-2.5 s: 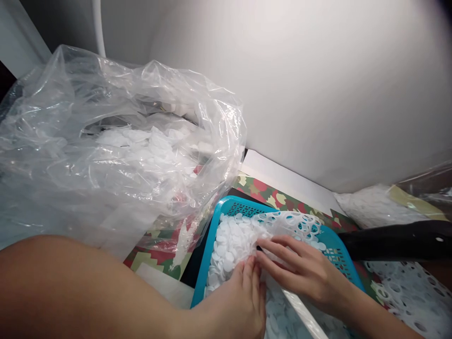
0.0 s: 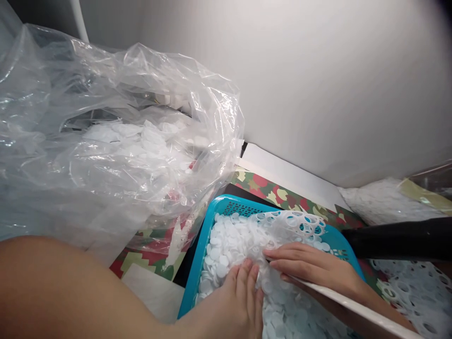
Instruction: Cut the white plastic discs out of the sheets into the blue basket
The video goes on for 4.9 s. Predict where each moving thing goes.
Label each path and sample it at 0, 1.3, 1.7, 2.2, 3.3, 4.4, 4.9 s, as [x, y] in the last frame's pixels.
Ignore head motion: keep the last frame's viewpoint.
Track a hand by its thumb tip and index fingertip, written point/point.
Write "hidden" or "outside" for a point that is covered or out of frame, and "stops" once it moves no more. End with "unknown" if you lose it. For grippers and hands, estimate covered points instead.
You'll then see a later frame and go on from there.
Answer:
white-handled craft knife: [335, 297] [334, 272] [360, 302] [301, 327] [344, 298] [397, 314] [367, 266]
left hand: [253, 306]/[263, 284] [259, 307]/[263, 286] [260, 312]/[268, 287] [264, 312]/[269, 293] [270, 311]/[274, 281] [263, 312]/[269, 298] [266, 321]/[276, 309]
right hand: [288, 275]/[271, 270] [280, 260]/[267, 265] [289, 271]/[272, 267] [283, 283]/[268, 275] [289, 268]/[267, 260] [351, 301]/[320, 293] [305, 278]/[289, 273]

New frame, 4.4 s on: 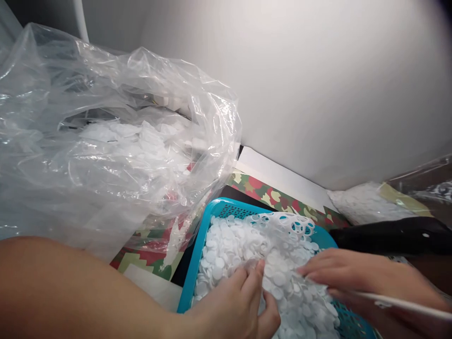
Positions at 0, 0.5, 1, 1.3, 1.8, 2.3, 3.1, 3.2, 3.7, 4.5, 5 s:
white-handled craft knife: [374, 299] [351, 260] [358, 296] [328, 308] [319, 314] [332, 313] [363, 307] [361, 309] [341, 309] [341, 313] [320, 314]
left hand: [259, 308]/[264, 294] [261, 315]/[271, 303] [259, 312]/[266, 298] [258, 312]/[265, 297] [259, 319]/[266, 297] [259, 313]/[266, 296] [258, 310]/[267, 300] [259, 312]/[268, 303] [259, 314]/[269, 304] [260, 312]/[268, 301] [261, 316]/[269, 305]
right hand: [337, 291]/[311, 284] [297, 273]/[283, 269] [295, 280]/[276, 276] [299, 288]/[277, 277] [302, 286]/[277, 276] [305, 278]/[285, 273] [306, 287]/[291, 279] [308, 289]/[291, 279] [318, 293]/[287, 281] [315, 290]/[288, 278] [303, 291]/[276, 278]

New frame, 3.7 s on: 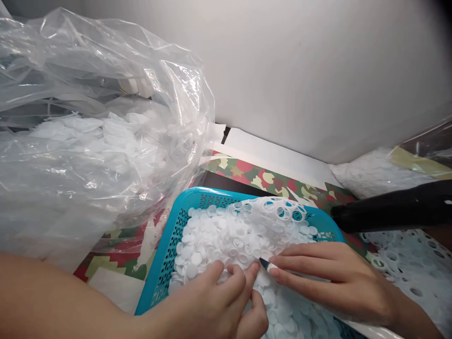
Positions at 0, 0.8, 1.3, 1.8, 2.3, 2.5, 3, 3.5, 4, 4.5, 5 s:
white-handled craft knife: [328, 306] [329, 309] [306, 310] [358, 292] [362, 315] [341, 310] [362, 274] [308, 307] [320, 306] [368, 264] [354, 290]
left hand: [240, 310]/[253, 297] [241, 308]/[253, 294] [242, 313]/[254, 299] [242, 310]/[253, 298] [240, 307]/[253, 293] [240, 308]/[252, 293] [239, 311]/[251, 294] [244, 319]/[253, 293] [243, 317]/[252, 291] [254, 332]/[264, 269] outside/[260, 265]
right hand: [302, 286]/[268, 275] [300, 283]/[271, 270] [287, 284]/[259, 270] [305, 262]/[287, 252] [319, 303]/[292, 284] [297, 289]/[273, 273] [290, 266]/[269, 257] [290, 289]/[261, 265] [296, 276]/[267, 259] [290, 258]/[272, 250] [285, 263]/[262, 255]

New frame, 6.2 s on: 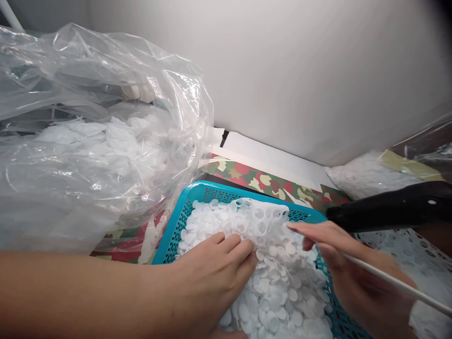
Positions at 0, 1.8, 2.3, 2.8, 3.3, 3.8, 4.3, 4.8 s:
white-handled craft knife: [367, 267] [376, 285] [345, 321] [332, 322] [374, 304] [366, 269] [382, 274] [388, 279]
perforated white plastic sheet: [264, 231] [267, 231] [272, 232] [273, 233] [271, 231] [275, 235] [275, 231] [280, 229]
left hand: outside/[257, 268] [269, 324]/[259, 264] [253, 259]/[259, 268] [270, 255]/[261, 267] [268, 256]/[260, 274] [256, 262]/[252, 277] [280, 272]/[270, 284] [278, 256]/[274, 271]
right hand: [319, 251]/[304, 233] [321, 264]/[300, 254] [299, 291]/[281, 282] [293, 301]/[275, 287] [286, 300]/[267, 289] [296, 285]/[282, 294] [308, 288]/[287, 286] [298, 284]/[284, 282]

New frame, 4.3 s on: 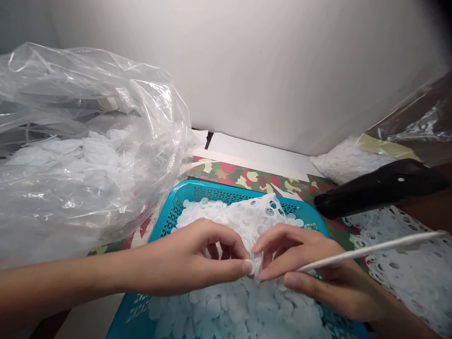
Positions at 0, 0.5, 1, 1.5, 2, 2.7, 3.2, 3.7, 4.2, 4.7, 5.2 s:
white-handled craft knife: [346, 256] [353, 261] [353, 261] [353, 285] [322, 299] [318, 301] [323, 304] [308, 296] [305, 291] [310, 293] [332, 282]
perforated white plastic sheet: [254, 227] [258, 224] [266, 221] [268, 223] [266, 223] [266, 223] [266, 225] [266, 227] [265, 229] [264, 232] [265, 235]
small white plastic disc: hidden hidden hidden hidden hidden hidden hidden [252, 268] [250, 268] [247, 277] [247, 303]
left hand: [258, 268]/[251, 280] [255, 252]/[254, 267] [257, 268]/[249, 261] [260, 267]/[267, 255] [258, 270]/[265, 254] [257, 275]/[267, 258] [254, 262]/[264, 250] [260, 273]/[260, 231] [261, 275]/[257, 232] [258, 285]/[254, 248] [250, 314]/[254, 259]
right hand: [285, 280]/[263, 280] [277, 276]/[262, 276] [276, 277]/[260, 273] [283, 272]/[270, 259] [279, 280]/[268, 272] [281, 275]/[261, 274] [307, 289]/[289, 290] [273, 279]/[284, 302] [281, 283]/[292, 304] [287, 282]/[298, 305] [291, 259]/[311, 279]

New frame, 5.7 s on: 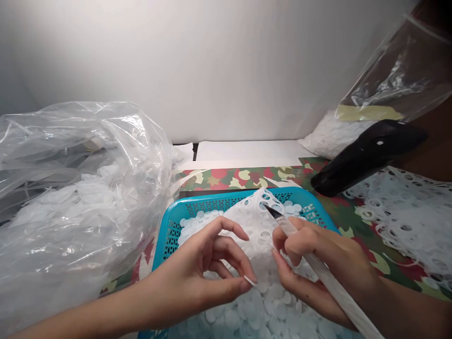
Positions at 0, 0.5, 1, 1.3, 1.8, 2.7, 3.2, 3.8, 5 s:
white-handled craft knife: [320, 270] [320, 282] [297, 280] [336, 262] [336, 266] [348, 292] [354, 289] [328, 303] [329, 304]
perforated white plastic sheet: [256, 231] [255, 233] [253, 235] [253, 231] [251, 233] [246, 234] [246, 233] [246, 234] [247, 238]
left hand: [255, 286]/[248, 244] [255, 283]/[245, 248] [227, 283]/[220, 289] [233, 283]/[238, 309] [249, 261]/[240, 263] [247, 251]/[241, 262] [245, 249]/[245, 260] [249, 257]/[247, 242] [253, 275]/[254, 251]
right hand: [283, 255]/[296, 270] [284, 280]/[303, 296] [272, 277]/[274, 273] [274, 232]/[292, 236] [266, 247]/[284, 243] [283, 261]/[296, 295] [300, 256]/[298, 256] [267, 277]/[262, 279] [279, 298]/[263, 279]

